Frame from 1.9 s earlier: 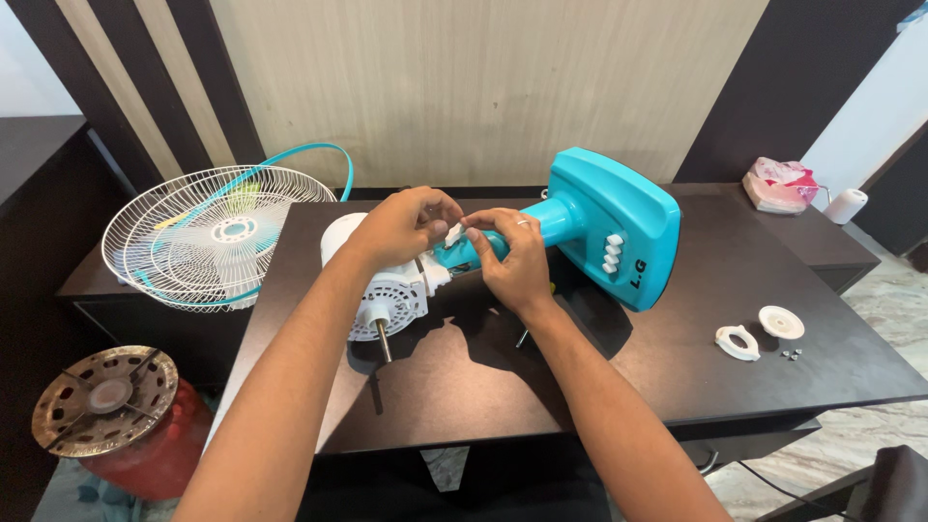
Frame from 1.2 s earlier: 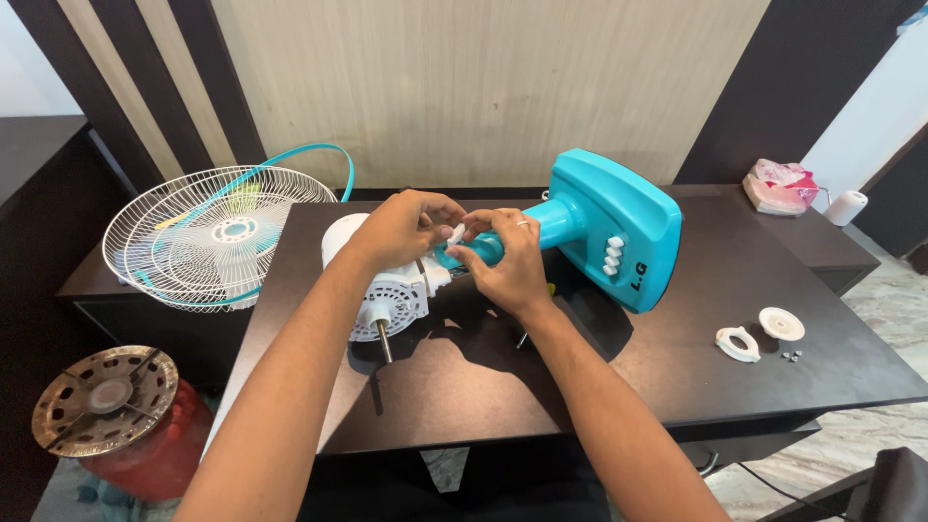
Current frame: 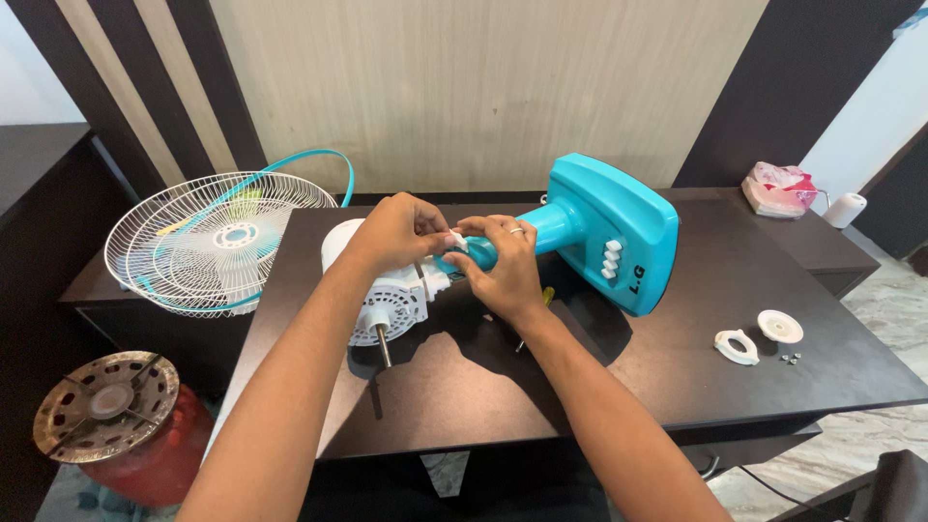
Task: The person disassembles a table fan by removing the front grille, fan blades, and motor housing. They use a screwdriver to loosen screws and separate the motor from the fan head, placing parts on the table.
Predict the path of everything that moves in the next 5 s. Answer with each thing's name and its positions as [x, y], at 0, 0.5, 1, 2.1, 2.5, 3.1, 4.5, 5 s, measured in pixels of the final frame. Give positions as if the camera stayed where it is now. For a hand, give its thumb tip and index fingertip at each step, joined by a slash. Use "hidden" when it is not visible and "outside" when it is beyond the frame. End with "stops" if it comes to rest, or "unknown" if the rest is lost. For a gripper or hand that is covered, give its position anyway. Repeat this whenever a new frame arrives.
left hand: [451, 242]/[445, 239] [452, 242]/[445, 235] [454, 239]/[453, 220] [453, 239]/[452, 222] [453, 243]/[448, 227] [439, 228]/[450, 214] [446, 239]/[446, 229] [444, 232]/[445, 235]
right hand: [446, 257]/[460, 229] [458, 243]/[475, 221] [452, 251]/[470, 219] [461, 241]/[461, 231] [461, 245]/[461, 231] [457, 249]/[459, 234] [453, 249]/[457, 234] [465, 240]/[465, 228]

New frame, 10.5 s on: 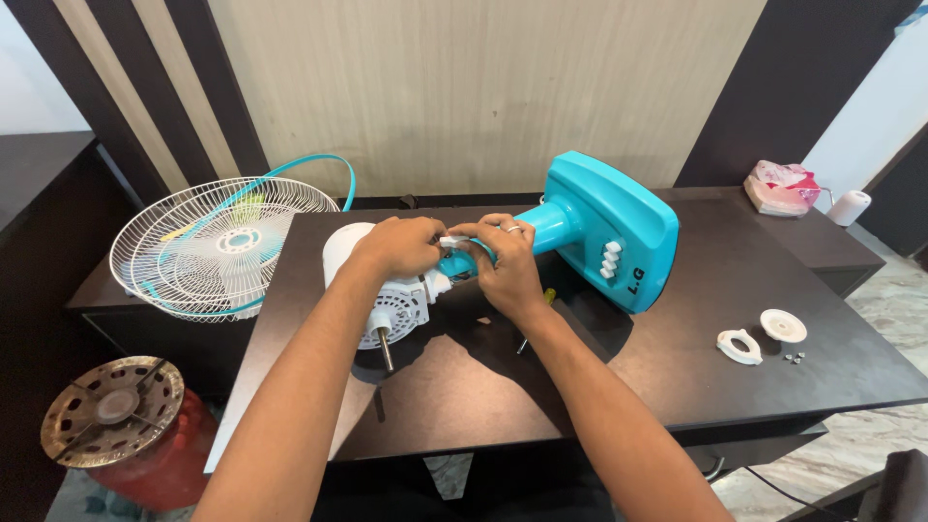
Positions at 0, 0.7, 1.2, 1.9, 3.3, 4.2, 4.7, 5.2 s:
teal table fan body with white motor: [538, 229] [540, 231] [538, 230] [536, 235] [532, 235] [530, 234] [533, 236] [523, 241]
white wing knob bolt: [452, 241] [451, 241] [480, 219] [595, 202] [740, 304] stops
round white blade cap: [783, 325] [783, 325] [783, 325] [783, 325] [792, 329] [798, 331] stops
left hand: [437, 253]/[445, 240] [437, 252]/[446, 241] [446, 250]/[447, 246] [466, 255]/[445, 252] [464, 253]/[444, 251] [447, 248]/[446, 245] [449, 245]/[452, 234] [303, 221]/[296, 215]
right hand: [460, 245]/[452, 233] [458, 250]/[448, 237] [483, 222]/[478, 214] [590, 207]/[594, 194] [762, 334]/[769, 313] [744, 345]/[740, 323] [581, 292]/[578, 274] [462, 289]/[437, 254]

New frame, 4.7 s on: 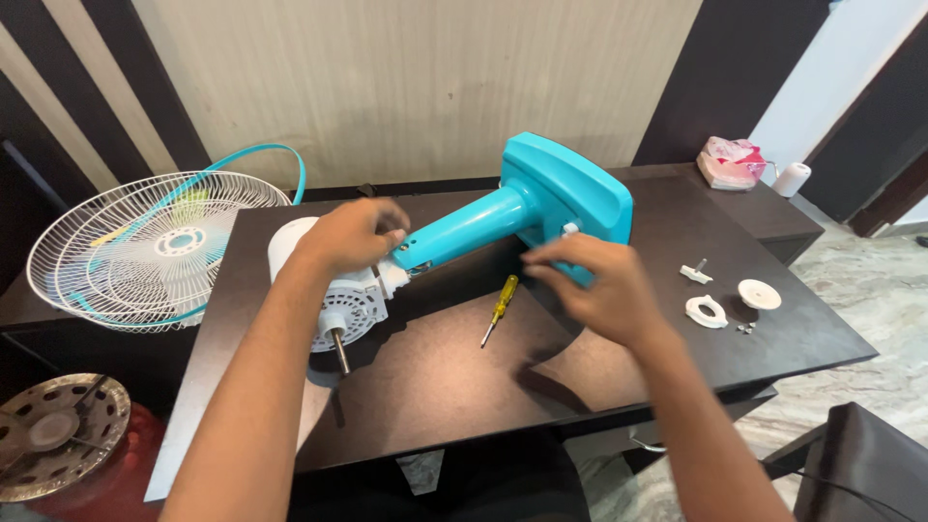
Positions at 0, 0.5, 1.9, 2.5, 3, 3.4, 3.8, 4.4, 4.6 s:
teal table fan body with white motor: [486, 219] [475, 224] [473, 227] [473, 224] [474, 237] stops
left hand: [400, 232]/[403, 221] [239, 216]/[230, 210] [279, 239]/[313, 241] [314, 264]/[335, 254] [301, 249]/[331, 266] [296, 239]/[334, 266] [249, 216]/[313, 239] [227, 204]/[312, 250] [224, 204]/[309, 251]
right hand: [533, 273]/[530, 255] [416, 277]/[387, 243] [442, 263]/[426, 226] [438, 266]/[435, 212] [432, 281]/[433, 228] [430, 275]/[433, 218] [427, 271]/[431, 214] [420, 269]/[425, 214] [420, 260]/[420, 205]

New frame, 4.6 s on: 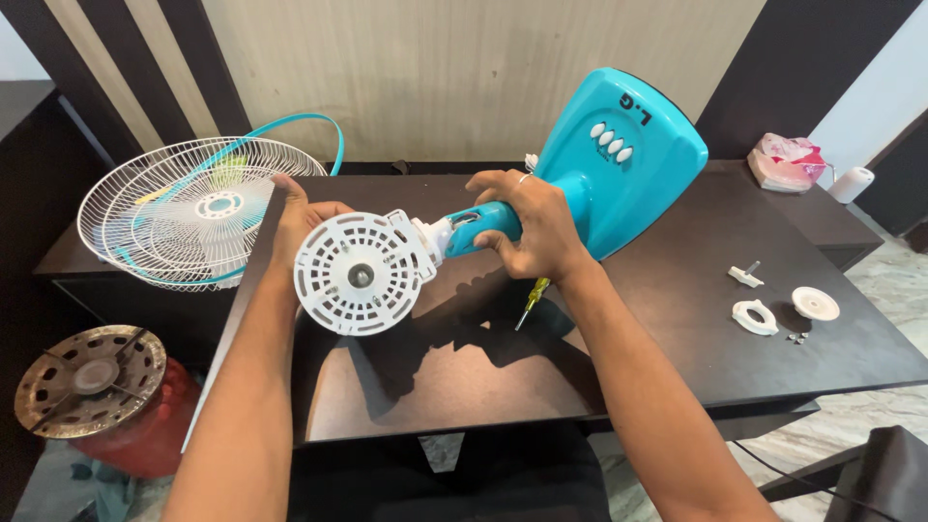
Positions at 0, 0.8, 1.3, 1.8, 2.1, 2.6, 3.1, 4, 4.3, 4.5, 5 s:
teal table fan body with white motor: [522, 216] [512, 184] [515, 181] [514, 175] [512, 177] [507, 184] [513, 188] [516, 192] [510, 189] [514, 187] [519, 207]
left hand: [279, 172]/[357, 224] [290, 189]/[345, 193] [369, 251]/[345, 185] [385, 280]/[361, 202] [370, 272]/[356, 208] [351, 266]/[342, 208] [377, 273]/[343, 184] [378, 269]/[341, 182] [387, 266]/[352, 185] [387, 267]/[349, 182] [380, 257]/[347, 182]
right hand: [471, 241]/[476, 183] [466, 199]/[468, 170] [465, 184]/[472, 158] [468, 168]/[475, 153] [463, 182]/[469, 157] [450, 221]/[462, 174] [425, 221]/[431, 180] [427, 222]/[431, 184] [424, 220]/[430, 186] [428, 221]/[432, 185] [437, 227]/[439, 213]

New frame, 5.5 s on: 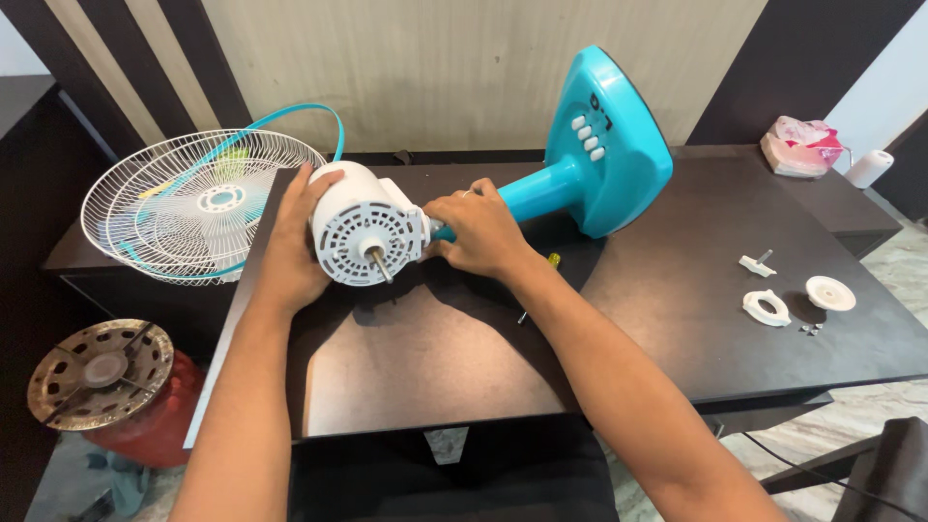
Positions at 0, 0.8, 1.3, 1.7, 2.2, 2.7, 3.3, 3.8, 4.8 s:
teal table fan body with white motor: [510, 203] [512, 195] [507, 191] [492, 189] [505, 198] [504, 196] [508, 193] [503, 190] [541, 163]
left hand: [356, 252]/[333, 178] [333, 200]/[325, 163] [326, 208]/[323, 170] [318, 204]/[329, 182] [321, 223]/[310, 165] [322, 232]/[289, 151] [315, 220]/[318, 171] [307, 199]/[336, 208] [401, 282]/[335, 136]
right hand: [425, 256]/[427, 221] [426, 246]/[417, 225] [425, 244]/[410, 229] [418, 239]/[400, 231] [426, 259]/[404, 224] [428, 253]/[409, 221] [429, 257]/[411, 225] [425, 254]/[405, 229] [469, 201]/[466, 134]

